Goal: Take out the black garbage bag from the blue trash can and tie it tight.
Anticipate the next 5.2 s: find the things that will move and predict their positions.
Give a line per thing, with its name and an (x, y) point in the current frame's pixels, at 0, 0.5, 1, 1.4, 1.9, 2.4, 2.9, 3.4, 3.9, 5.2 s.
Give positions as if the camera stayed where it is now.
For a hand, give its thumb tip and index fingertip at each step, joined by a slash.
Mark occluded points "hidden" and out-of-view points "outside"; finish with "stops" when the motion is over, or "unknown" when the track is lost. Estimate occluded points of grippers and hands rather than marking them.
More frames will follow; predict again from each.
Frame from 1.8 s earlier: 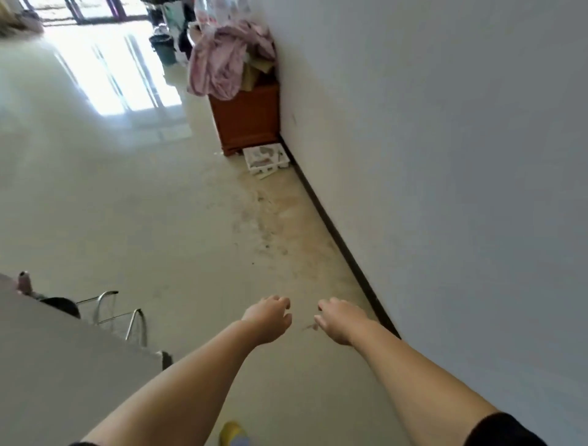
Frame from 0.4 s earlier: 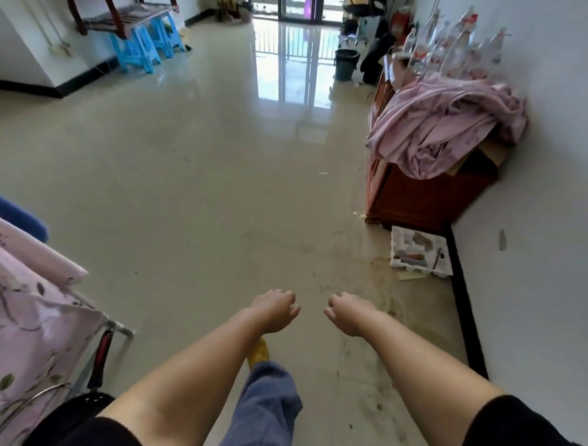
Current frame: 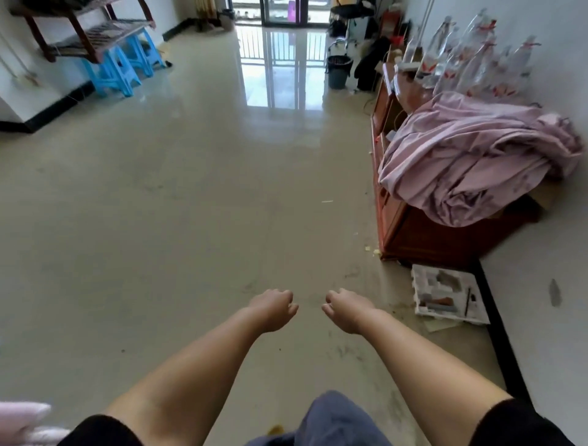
blue perforated trash can: (338, 75) (338, 75) (338, 75) (338, 75) (338, 75) (338, 75) (338, 75) (338, 75) (338, 75) (318, 60)
black garbage bag: (339, 63) (339, 63) (339, 63) (339, 63) (339, 63) (339, 63) (339, 63) (339, 63) (339, 63) (319, 58)
left hand: (296, 301)/(286, 302) (312, 167)/(306, 174) (305, 105)/(300, 112) (310, 77)/(306, 83) (307, 50)/(303, 57) (294, 29)/(291, 34) (298, 13)/(295, 19) (299, 9)/(296, 14) (316, 19)/(314, 23) (310, 57)/(310, 59)
right hand: (322, 301)/(330, 300) (328, 170)/(333, 175) (320, 108)/(325, 113) (323, 78)/(326, 84) (319, 52)/(322, 57) (304, 29)/(307, 35) (311, 18)/(315, 23) (309, 12)/(312, 17) (323, 22)/(324, 27) (327, 59)/(325, 62)

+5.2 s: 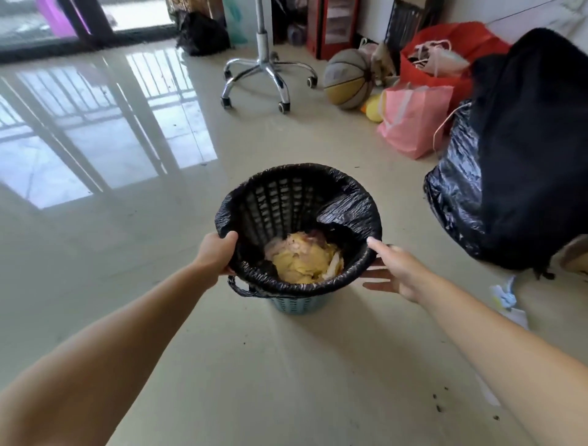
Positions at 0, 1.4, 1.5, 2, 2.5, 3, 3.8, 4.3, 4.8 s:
blue perforated trash can: (300, 250) (275, 271) stops
black garbage bag: (300, 230) (282, 236) (282, 235) (274, 234) (266, 243) (272, 244) (262, 262) (261, 269) (271, 278)
left hand: (232, 237)/(240, 243) (239, 291)/(243, 292) (228, 287)/(236, 285) (204, 244)/(206, 243) (230, 240)/(238, 240) (247, 229)/(248, 234) (212, 280)/(204, 259) (259, 234)/(263, 225) (250, 235)/(248, 230)
right hand: (364, 239)/(359, 255) (352, 245)/(339, 258) (351, 247)/(345, 256) (340, 253)/(336, 253) (324, 270)/(328, 265) (307, 214)/(299, 208) (281, 235)/(270, 240) (244, 252)/(241, 245) (267, 271)/(258, 265)

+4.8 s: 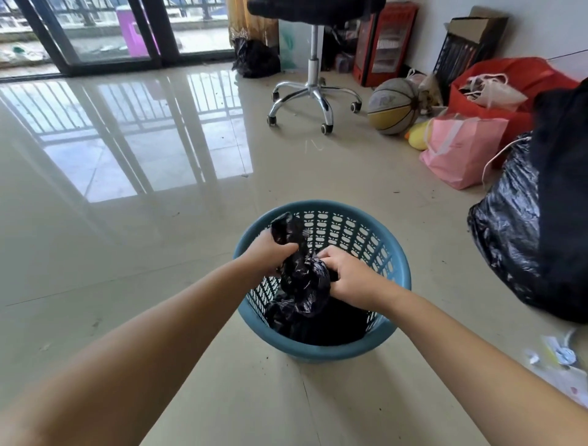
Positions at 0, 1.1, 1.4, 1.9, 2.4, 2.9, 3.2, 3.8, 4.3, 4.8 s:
blue perforated trash can: (322, 281) (320, 283) (280, 223) (275, 219) (290, 222) stops
black garbage bag: (312, 292) (330, 223) (387, 185) (398, 237) (417, 338) (407, 329) (394, 310) (389, 323) (413, 314) (405, 317)
left hand: (296, 246)/(293, 241) (256, 278)/(255, 280) (265, 244)/(261, 244) (271, 229)/(268, 241) (460, 322)/(437, 251) (346, 204)/(360, 207) (340, 190)/(345, 208) (321, 181)/(337, 187) (350, 169)/(350, 166) (416, 229)/(402, 247)
right hand: (311, 285)/(301, 277) (370, 160)/(371, 153) (451, 124)/(448, 121) (472, 208)/(479, 209) (415, 282)/(411, 286) (425, 291)/(410, 274) (437, 261)/(437, 262) (454, 364)/(428, 333) (497, 270)/(475, 247) (475, 246)/(479, 252)

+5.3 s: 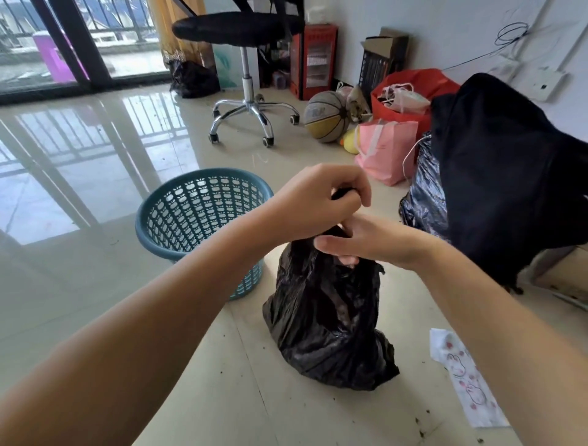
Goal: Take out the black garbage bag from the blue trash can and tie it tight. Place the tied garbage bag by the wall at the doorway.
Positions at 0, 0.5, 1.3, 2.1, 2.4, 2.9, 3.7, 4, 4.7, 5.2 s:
black garbage bag: (329, 317) (328, 313) (328, 323) (326, 330) (326, 346) (322, 342) (314, 338) (312, 343) (389, 161) hidden
left hand: (350, 196)/(368, 204) (324, 206)/(322, 205) (320, 237)/(331, 255) (288, 270)/(282, 282) (236, 327)/(228, 333) (265, 288)/(256, 293) (322, 271)/(306, 279) (316, 300)/(299, 308) (389, 113)/(360, 76) unknown
right hand: (309, 245)/(310, 233) (342, 210)/(331, 214) (341, 242)/(340, 236) (364, 252)/(355, 255) (432, 327)/(419, 333) (387, 256)/(382, 265) (328, 275)/(339, 277) (326, 309)/(337, 310) (446, 130)/(509, 78) unknown

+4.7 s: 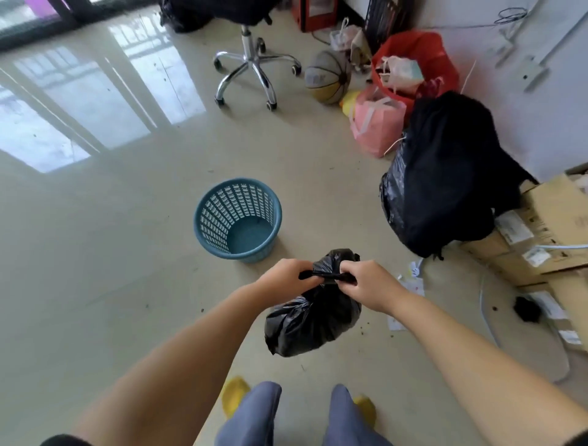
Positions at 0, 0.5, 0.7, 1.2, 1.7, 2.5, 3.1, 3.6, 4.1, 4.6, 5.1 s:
black garbage bag: (312, 313) (320, 326) (337, 360) outside hidden hidden hidden hidden hidden hidden hidden
left hand: (321, 278)/(307, 286) (366, 312)/(347, 325) (433, 377)/(392, 379) unknown
right hand: (340, 282)/(351, 285) (400, 327)/(421, 347) (475, 429)/outside unknown

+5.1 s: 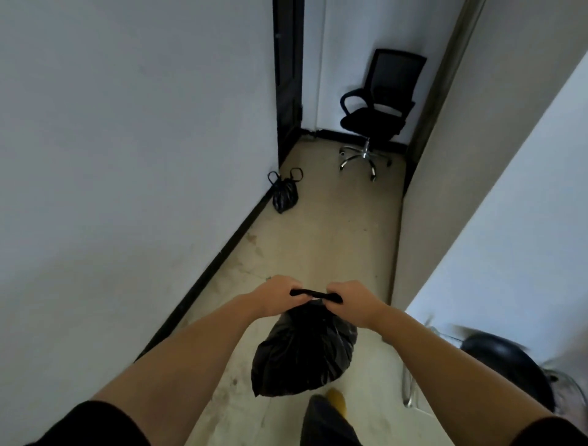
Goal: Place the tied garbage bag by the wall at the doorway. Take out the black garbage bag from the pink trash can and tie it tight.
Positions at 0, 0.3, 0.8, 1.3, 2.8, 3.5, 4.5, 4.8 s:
black garbage bag: (304, 350) (309, 291) (291, 233) (284, 201) (270, 224) (270, 224) (270, 224) hidden
left hand: (310, 294)/(294, 302) (315, 218)/(304, 222) (293, 154)/(285, 155) (277, 130)/(273, 134) (249, 149)/(248, 150) (248, 113)/(250, 117) (272, 166)/(269, 175) (327, 196)/(327, 207)
right hand: (325, 300)/(335, 306) (326, 220)/(333, 224) (303, 156)/(307, 155) (282, 126)/(286, 133) (269, 177)/(269, 180) (259, 119)/(261, 123) (265, 162)/(260, 169) (307, 192)/(301, 201)

